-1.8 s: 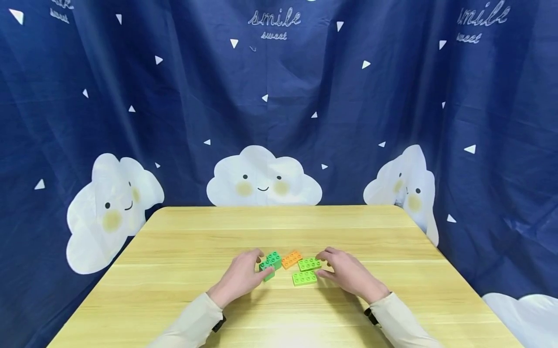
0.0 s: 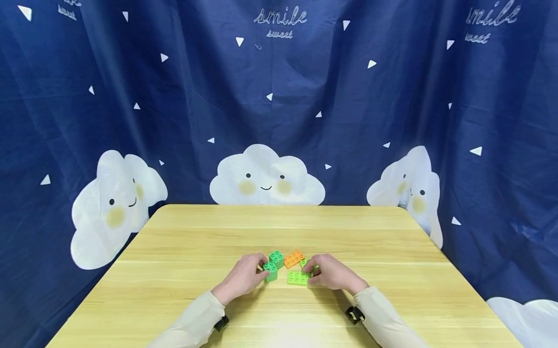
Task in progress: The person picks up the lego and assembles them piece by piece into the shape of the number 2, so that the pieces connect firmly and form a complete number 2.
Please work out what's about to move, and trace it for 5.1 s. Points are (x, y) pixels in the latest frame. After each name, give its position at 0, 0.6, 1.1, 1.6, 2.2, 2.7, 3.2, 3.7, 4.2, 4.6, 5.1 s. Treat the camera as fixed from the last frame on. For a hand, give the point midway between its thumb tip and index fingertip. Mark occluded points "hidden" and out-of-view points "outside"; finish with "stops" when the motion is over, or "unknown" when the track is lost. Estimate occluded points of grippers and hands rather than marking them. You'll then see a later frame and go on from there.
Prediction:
green square lego brick: (270, 272) (273, 272) (279, 274) (283, 276) (287, 278) stops
left hand: (268, 271) (271, 270) (276, 271) (280, 274) (283, 275) stops
right hand: (305, 281) (302, 283) (298, 285) (296, 285) (296, 285) (296, 285) (291, 274) stops

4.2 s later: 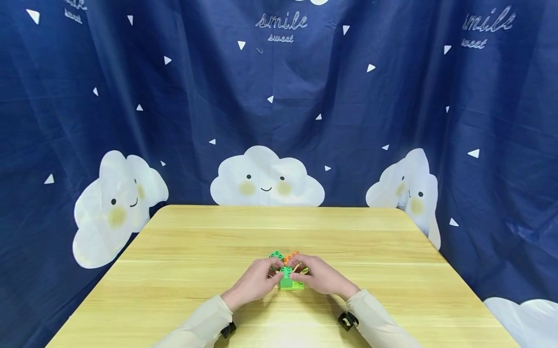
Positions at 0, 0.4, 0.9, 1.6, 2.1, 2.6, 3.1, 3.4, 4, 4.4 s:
right hand: (286, 274) (287, 276) (288, 276) (287, 277) (287, 277) (288, 278) (288, 271) (293, 267) (302, 257) (306, 263)

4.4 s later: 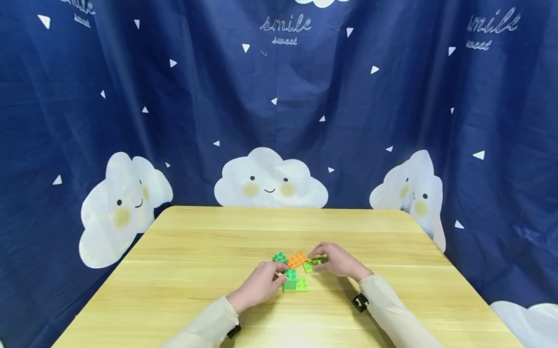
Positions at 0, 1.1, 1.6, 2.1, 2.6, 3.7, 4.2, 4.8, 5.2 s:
lime green flat lego plate: (314, 264) (315, 266) (315, 262) (311, 258) (306, 261) (297, 269) stops
left hand: (288, 277) (288, 277) (287, 272) (286, 266) (288, 265) (288, 272) stops
right hand: (309, 265) (313, 269) (314, 264) (310, 261) (304, 264) (294, 273) stops

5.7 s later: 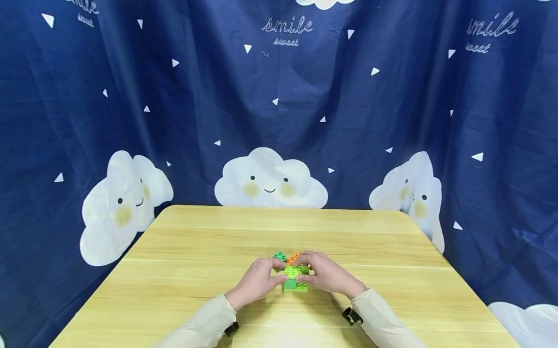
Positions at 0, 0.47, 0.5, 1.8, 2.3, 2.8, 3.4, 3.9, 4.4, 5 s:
right hand: (291, 276) (292, 276) (292, 276) (293, 277) (292, 268) (290, 255) (283, 255) (276, 257) (276, 258) (281, 254)

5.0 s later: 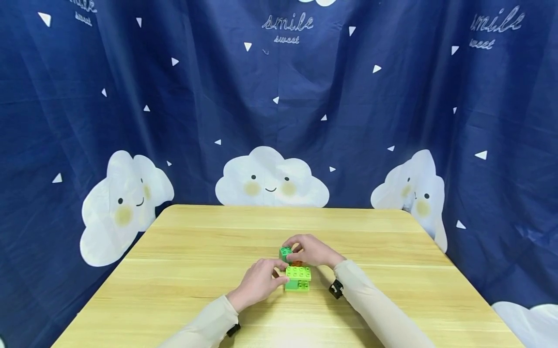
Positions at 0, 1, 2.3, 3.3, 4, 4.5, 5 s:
green square lego brick: (286, 254) (303, 250) (310, 256) (307, 264) stops
right hand: (282, 254) (299, 249) (307, 254) (304, 263) stops

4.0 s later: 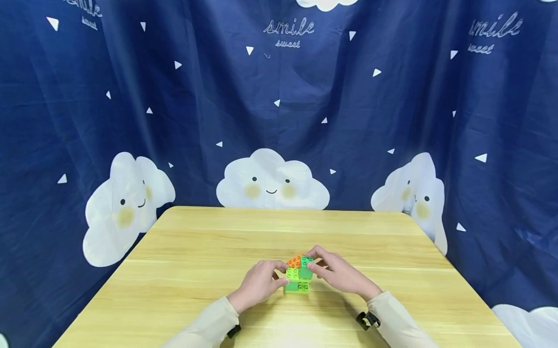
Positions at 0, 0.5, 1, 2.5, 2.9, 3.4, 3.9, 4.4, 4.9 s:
right hand: (304, 265) (304, 266) (303, 266) (303, 267) (303, 268) (304, 268) (303, 266) (309, 252) (308, 250)

